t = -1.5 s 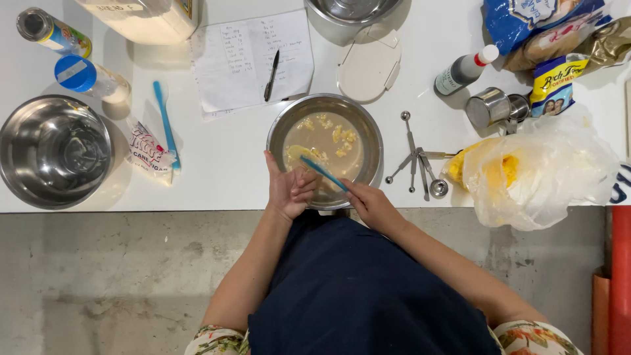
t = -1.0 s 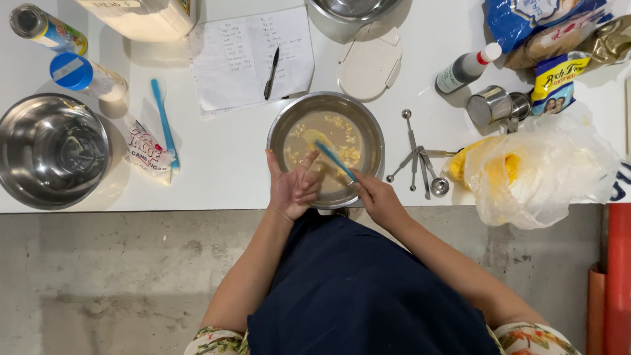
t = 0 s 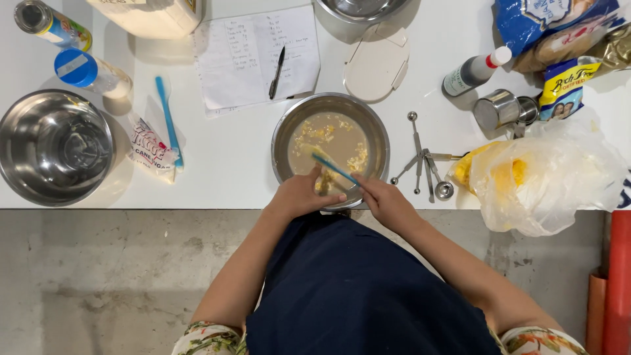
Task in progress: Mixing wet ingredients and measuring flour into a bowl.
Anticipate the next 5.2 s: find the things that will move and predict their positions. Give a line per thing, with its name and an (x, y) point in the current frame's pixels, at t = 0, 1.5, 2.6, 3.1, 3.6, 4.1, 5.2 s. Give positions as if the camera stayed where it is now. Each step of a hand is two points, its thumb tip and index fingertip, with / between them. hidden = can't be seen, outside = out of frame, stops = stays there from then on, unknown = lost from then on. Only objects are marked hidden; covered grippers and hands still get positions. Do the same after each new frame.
blue silicone spatula: (338, 171) (364, 167) (349, 154) (342, 158) (339, 154) (337, 159) (348, 160)
left hand: (345, 201)/(315, 162) (319, 164)/(329, 167) (311, 177)/(316, 175) (287, 185)/(271, 174) (288, 187)/(273, 171) (287, 185)/(272, 171) (258, 193)/(253, 175)
right hand: (361, 193)/(352, 173) (381, 181)/(375, 170) (358, 167)/(351, 152) (357, 170)/(347, 157) (350, 161)/(338, 151) (352, 168)/(338, 155) (356, 181)/(354, 165)

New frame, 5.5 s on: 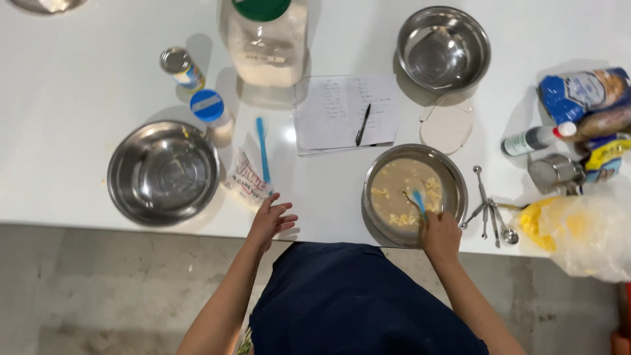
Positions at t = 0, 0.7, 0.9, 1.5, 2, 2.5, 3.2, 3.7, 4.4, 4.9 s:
blue silicone spatula: (421, 207) (447, 214) stops
empty medium steel bowl: (444, 49) (444, 49) (444, 49) (478, 56) outside outside outside outside stops
left hand: (283, 207)/(278, 195) (298, 182)/(293, 167) (299, 184)/(292, 169) (283, 203)/(274, 189) (333, 185)/(326, 169) (365, 192)/(361, 177) (363, 219)/(341, 206) (356, 211)/(338, 197) (315, 202)/(303, 187) (291, 189)/(278, 173)
right hand: (426, 223)/(426, 213) (430, 145)/(434, 135) (432, 122)/(435, 126) (454, 97)/(449, 98) outside outside outside outside (528, 185)/(530, 178) (496, 182)/(495, 174)

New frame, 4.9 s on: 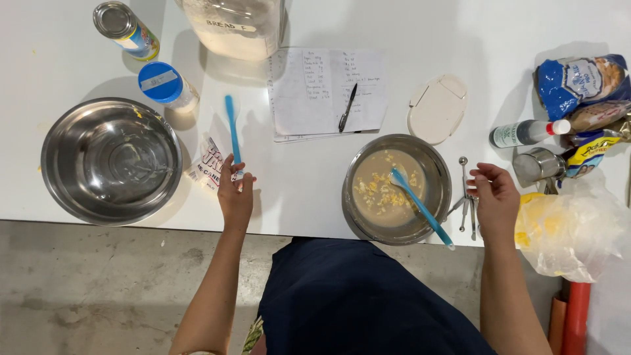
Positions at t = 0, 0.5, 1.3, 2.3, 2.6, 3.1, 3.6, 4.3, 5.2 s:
metal measuring spoon set: (466, 200) (466, 200) (466, 200) (466, 200) (470, 188) (458, 198) (472, 213) (584, 251) outside
left hand: (249, 175)/(232, 154) (264, 173)/(248, 152) (301, 158)/(290, 137) (375, 204)/(362, 180) (377, 200)/(365, 176) (376, 196)/(365, 172) (388, 186)/(379, 161) (553, 179)/(553, 170) outside
right hand: (480, 176)/(479, 167) (475, 176)/(475, 167) (545, 213)/(549, 204) (477, 202)/(480, 188) (473, 200)/(474, 188) (457, 194)/(459, 193) (471, 198)/(468, 200) (544, 247)/(554, 242) (615, 226)/(602, 243)

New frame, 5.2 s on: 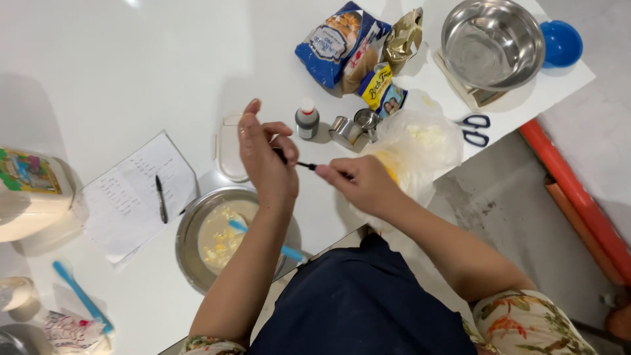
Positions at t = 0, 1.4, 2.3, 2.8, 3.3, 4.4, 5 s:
metal measuring spoon set: (311, 167) hidden hidden (419, 64) (438, 63) (447, 71) (453, 78)
gold foil pouch: (403, 39) (403, 39) (403, 39) (403, 39) (403, 39) (394, 53) (390, 62)
left hand: (247, 119)/(259, 103) (324, 116)/(317, 109) (336, 114)/(326, 106) (350, 104)/(341, 95) (355, 90)/(348, 81) (402, 37)/(373, 38) (398, 43)/(372, 42)
right hand: (319, 175)/(338, 189) (386, 35)/(386, 35) (385, 46)/(388, 48) (390, 44)/(389, 49) (422, 42)/(418, 48) (434, 56)/(430, 62) (444, 63)/(439, 67)

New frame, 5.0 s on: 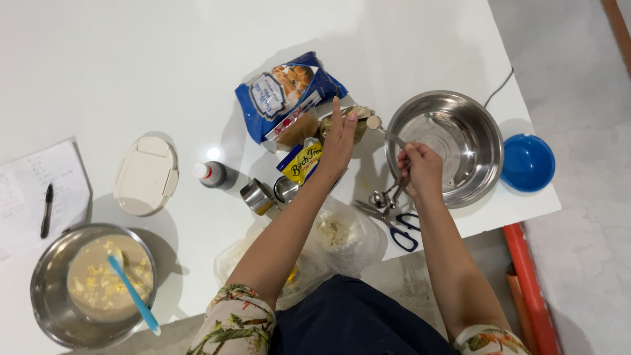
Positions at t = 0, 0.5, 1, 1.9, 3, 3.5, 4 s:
metal measuring spoon set: (397, 177) (348, 195) (118, 275) (298, 253) (412, 121) (399, 138) (419, 135)
gold foil pouch: (353, 122) (343, 117) (343, 117) hidden (343, 119) stops
left hand: (354, 115)/(335, 97) (194, 217)/(198, 188) outside (13, 346)/(49, 307) (334, 106)/(317, 96) (336, 111)/(314, 97) (334, 111)/(313, 98)
right hand: (409, 144)/(404, 147) (340, 162)/(339, 157) (111, 278)/(111, 269) (242, 191)/(245, 187) (361, 117)/(360, 117) (356, 110)/(357, 111) (391, 108)/(390, 114)

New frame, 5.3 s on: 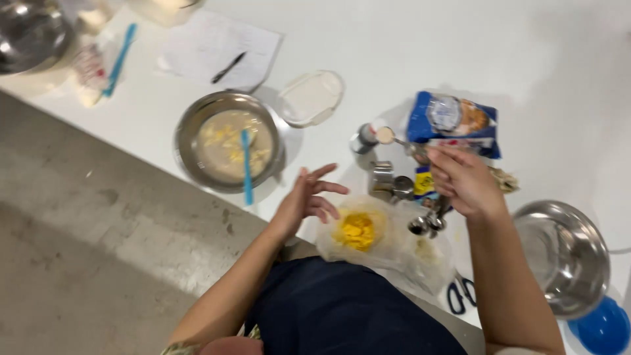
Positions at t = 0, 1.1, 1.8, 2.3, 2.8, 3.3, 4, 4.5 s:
metal measuring spoon set: (432, 197) (299, 169) (567, 202) (554, 226) (534, 225) (515, 225) (544, 237) (550, 242)
gold foil pouch: (503, 180) (503, 180) (503, 180) (487, 184) (481, 187) stops
left hand: (307, 169)/(339, 169) (97, 201)/(144, 181) (420, 165)/(432, 160) (506, 167)/(491, 155) (505, 167)/(487, 154) stops
right hand: (432, 154)/(426, 160) (273, 132)/(274, 130) (580, 219)/(577, 208) (516, 190)/(519, 181) (496, 187)/(493, 185) (512, 186)/(506, 190) (549, 203)/(542, 205) (552, 207)/(545, 209)

